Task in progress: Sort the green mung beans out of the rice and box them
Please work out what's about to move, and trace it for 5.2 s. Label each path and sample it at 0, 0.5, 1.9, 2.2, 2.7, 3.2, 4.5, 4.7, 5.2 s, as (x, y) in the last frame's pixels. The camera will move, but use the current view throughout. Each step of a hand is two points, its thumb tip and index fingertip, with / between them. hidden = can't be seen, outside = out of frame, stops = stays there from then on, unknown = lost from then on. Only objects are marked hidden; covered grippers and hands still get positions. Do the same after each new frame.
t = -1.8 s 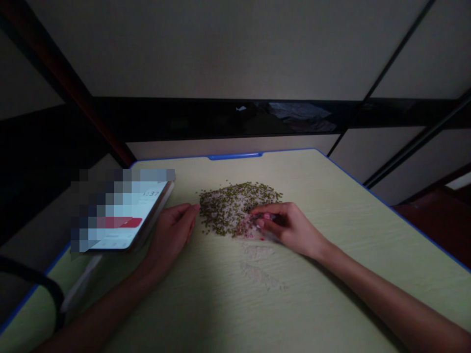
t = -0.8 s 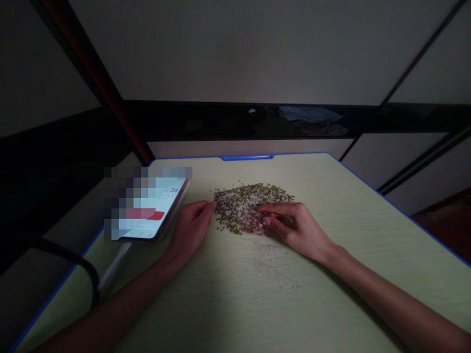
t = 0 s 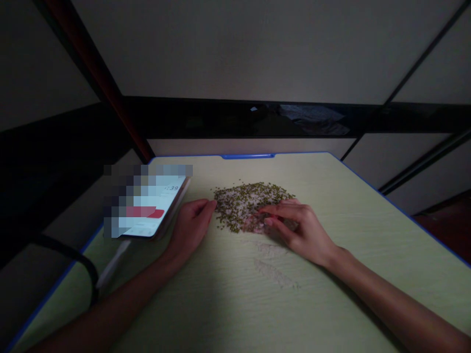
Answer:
clear pink plastic protractor: (257, 223) (256, 223) (258, 219) (258, 224) (275, 222) (280, 224) (283, 225) (290, 215) (290, 216)
right hand: (266, 220)/(253, 215) (268, 221)/(254, 215) (270, 218)/(258, 212) (269, 222)/(255, 218) (286, 219)/(274, 214) (294, 219)/(279, 216) (298, 218)/(281, 215) (303, 211)/(286, 209) (303, 209)/(288, 207)

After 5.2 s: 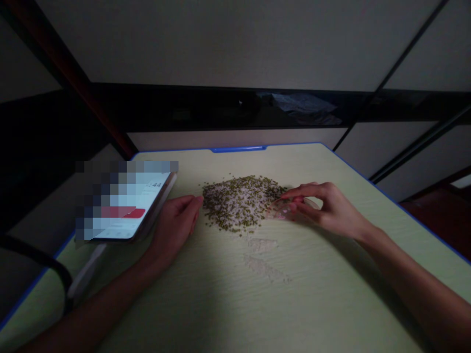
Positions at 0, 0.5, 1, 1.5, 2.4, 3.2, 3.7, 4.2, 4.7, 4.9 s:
clear pink plastic protractor: (280, 210) (280, 207) (277, 209) (275, 210) (274, 220) (274, 215) (269, 213) (271, 218) (268, 215) (265, 215)
right hand: (293, 202)/(278, 201) (288, 204)/(276, 201) (288, 205)/(275, 203) (285, 206)/(271, 203) (283, 214)/(269, 214) (289, 208)/(272, 208) (282, 209)/(267, 207) (282, 214)/(267, 213) (280, 212)/(266, 210) (277, 213)/(262, 209)

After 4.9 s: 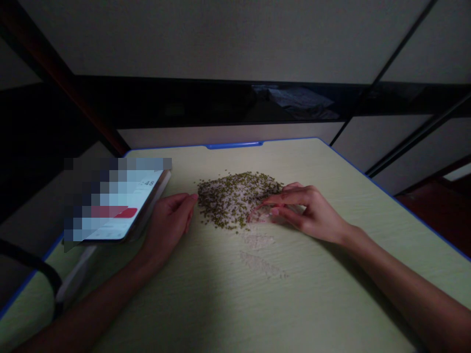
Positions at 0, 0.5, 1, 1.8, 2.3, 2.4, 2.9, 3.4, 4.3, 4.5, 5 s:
clear pink plastic protractor: (261, 212) (262, 224) (263, 213) (259, 222) (261, 214) (259, 214) (259, 225) (257, 227) (258, 217) (254, 220) (254, 221)
right hand: (273, 210)/(258, 206) (272, 219)/(258, 218) (275, 209)/(259, 206) (271, 216)/(255, 214) (271, 210)/(255, 207) (271, 212)/(255, 209) (271, 219)/(256, 217) (270, 221)/(254, 219) (268, 215)/(254, 210) (266, 217)/(249, 213) (266, 218)/(250, 213)

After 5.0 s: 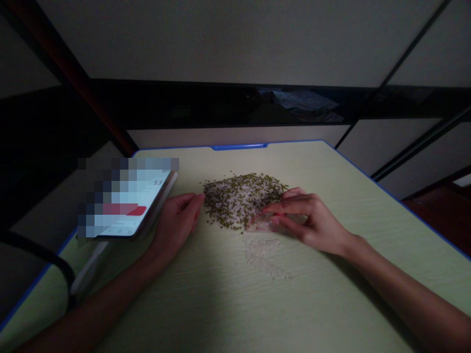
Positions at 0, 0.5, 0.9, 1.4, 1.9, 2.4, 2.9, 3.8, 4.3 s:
clear pink plastic protractor: (260, 222) (257, 218) (253, 214) (255, 226) (254, 228) (251, 210) (254, 223) (253, 219) (248, 222)
right hand: (272, 219)/(256, 214) (271, 215)/(257, 211) (267, 216)/(251, 212) (269, 224)/(251, 221) (266, 226)/(250, 221) (264, 208)/(254, 202) (262, 218)/(252, 213) (264, 215)/(252, 211) (261, 220)/(248, 214)

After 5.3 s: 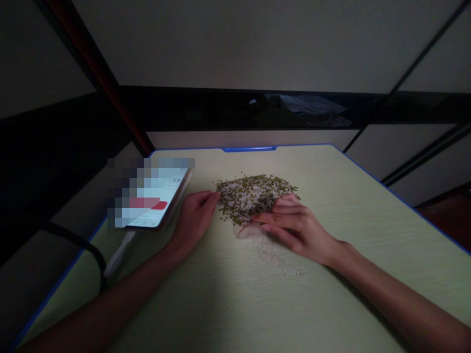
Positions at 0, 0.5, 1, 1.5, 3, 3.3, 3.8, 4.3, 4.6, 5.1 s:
clear pink plastic protractor: (251, 229) (255, 262) (257, 294) (284, 221) (284, 300) (250, 312) (308, 289) (355, 303) (376, 313) (335, 314)
small heap of white rice: (274, 256) (272, 270) (268, 298) (274, 295) stops
right hand: (266, 228)/(250, 224) (272, 258)/(252, 260) (272, 289)/(251, 290) (299, 219)/(283, 212) (290, 287)/(273, 269) (257, 311)/(239, 326) (314, 289)/(303, 290) (362, 304)/(354, 303) (386, 313)/(378, 312) (342, 313)/(334, 315)

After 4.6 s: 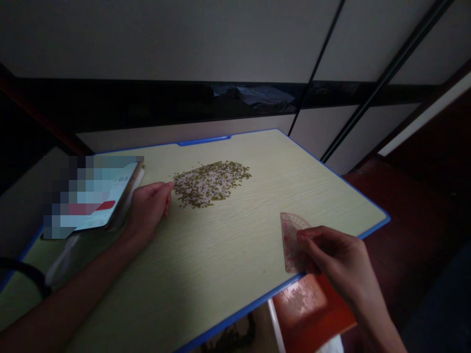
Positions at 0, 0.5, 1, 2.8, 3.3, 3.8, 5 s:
clear pink plastic protractor: (296, 242) (270, 251) (291, 242) (291, 219) (296, 234) (311, 256) (319, 247)
orange plastic tray: (313, 312) (313, 312) (313, 312) hidden (318, 308) (326, 305) (333, 308)
small heap of white rice: (225, 254) (225, 254) (225, 254) (225, 254) (303, 250) (319, 266) (321, 262)
right hand: (300, 240)/(298, 241) (273, 249)/(270, 253) (296, 241)/(293, 245) (308, 219)/(287, 222) (316, 230)/(288, 233) (333, 250)/(303, 259) (343, 241)/(315, 245)

